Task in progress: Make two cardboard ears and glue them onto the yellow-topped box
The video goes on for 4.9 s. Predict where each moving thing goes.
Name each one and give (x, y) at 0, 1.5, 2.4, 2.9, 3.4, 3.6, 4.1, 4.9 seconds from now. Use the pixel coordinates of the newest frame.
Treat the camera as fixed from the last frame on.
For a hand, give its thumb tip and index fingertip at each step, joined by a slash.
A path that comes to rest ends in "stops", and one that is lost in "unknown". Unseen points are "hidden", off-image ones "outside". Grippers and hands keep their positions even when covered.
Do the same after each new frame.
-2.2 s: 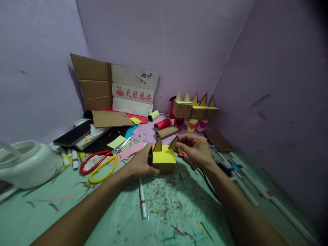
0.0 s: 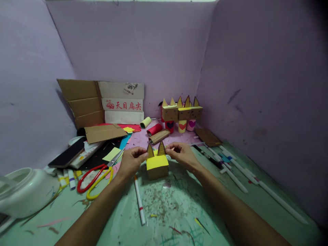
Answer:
left hand: (150, 155)/(148, 154) (145, 158)/(145, 158) (147, 156)/(145, 152) (156, 177)/(152, 151) stops
right hand: (166, 150)/(166, 152) (165, 152)/(165, 154) (167, 152)/(165, 152) (167, 149)/(166, 149) (162, 149)/(162, 146) (161, 150)/(162, 149) (162, 152)/(160, 145) (161, 151)/(159, 148)

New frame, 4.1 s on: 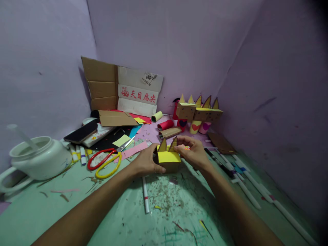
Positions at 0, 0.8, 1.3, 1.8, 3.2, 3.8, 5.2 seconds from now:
left hand: (165, 172)/(164, 150) (165, 172)/(164, 150) (165, 172)/(164, 150) (165, 172)/(165, 149) (166, 170)/(166, 148) (161, 164)/(162, 139) (161, 145)/(161, 147)
right hand: (174, 147)/(173, 140) (174, 147)/(171, 143) (173, 147)/(171, 144) (175, 146)/(172, 140) (186, 142)/(187, 151) (178, 147)/(176, 149) (176, 144)/(175, 147)

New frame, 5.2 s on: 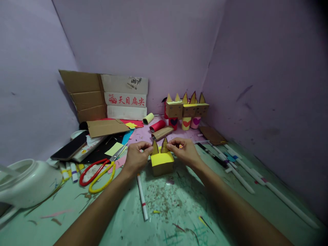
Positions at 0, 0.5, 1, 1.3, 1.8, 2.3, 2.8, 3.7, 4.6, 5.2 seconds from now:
yellow-topped cardboard box: (162, 162) (162, 162) (162, 162) (162, 162) (159, 156) (160, 157) (160, 158) stops
pointed cardboard ear: (165, 146) (165, 146) (165, 145) (165, 146) (162, 137) (163, 140) (164, 145) (163, 145) (164, 144) (166, 145)
left hand: (153, 148)/(153, 150) (153, 148)/(153, 150) (154, 148)/(153, 148) (155, 172)/(150, 142) (155, 160)/(157, 148) (157, 171)/(155, 148) (158, 172)/(155, 149) (158, 171)/(156, 149) (163, 164)/(150, 141) (166, 168)/(155, 147)
right hand: (167, 145)/(167, 147) (167, 145)/(167, 147) (168, 145)/(166, 143) (171, 166)/(166, 139) (165, 159)/(159, 147) (166, 168)/(160, 145) (168, 173)/(160, 148) (171, 173)/(159, 146) (164, 145)/(164, 145) (167, 146)/(166, 149)

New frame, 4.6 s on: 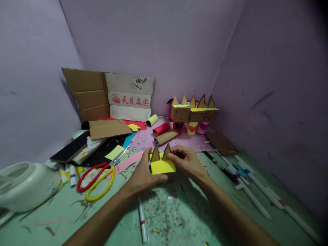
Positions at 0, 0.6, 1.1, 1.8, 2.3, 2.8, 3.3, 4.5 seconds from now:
yellow-topped cardboard box: (163, 169) (164, 170) (166, 169) (165, 173) (165, 173) (165, 174) (166, 172) (157, 163)
pointed cardboard ear: (167, 153) (169, 154) (170, 152) (169, 156) (170, 156) (169, 156) (171, 156) (160, 143)
left hand: (166, 176)/(153, 147) (168, 180)/(158, 154) (169, 184)/(159, 150) (155, 161)/(154, 152) (155, 160)/(155, 163) (152, 162)/(156, 166) (155, 160)/(154, 153) (151, 160)/(154, 155)
right hand: (168, 154)/(167, 154) (171, 156)/(169, 158) (170, 159)/(169, 150) (164, 184)/(162, 155) (164, 184)/(164, 159) (164, 185)/(164, 158) (164, 183)/(164, 158) (203, 139)/(202, 140)

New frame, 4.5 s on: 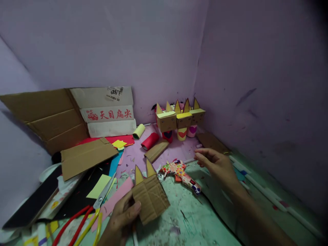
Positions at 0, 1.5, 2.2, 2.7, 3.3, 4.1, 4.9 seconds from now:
yellow-topped cardboard box: (151, 198) (165, 212) (157, 205) (165, 213) (156, 245) (151, 199) (159, 203)
pointed cardboard ear: (150, 168) (161, 179) (177, 195) (198, 239) (156, 213) (136, 173) (144, 177)
left hand: (141, 201)/(147, 184) (166, 232)/(162, 196) (149, 221)/(136, 199) (140, 228)/(154, 241) outside/(152, 215) (138, 200)/(145, 183) (146, 207)/(151, 189)
right hand: (196, 153)/(195, 152) (168, 196)/(176, 197) (184, 189)/(164, 186) (181, 193)/(167, 187) outside/(157, 193) (165, 236)/(158, 192) (163, 216)/(167, 194)

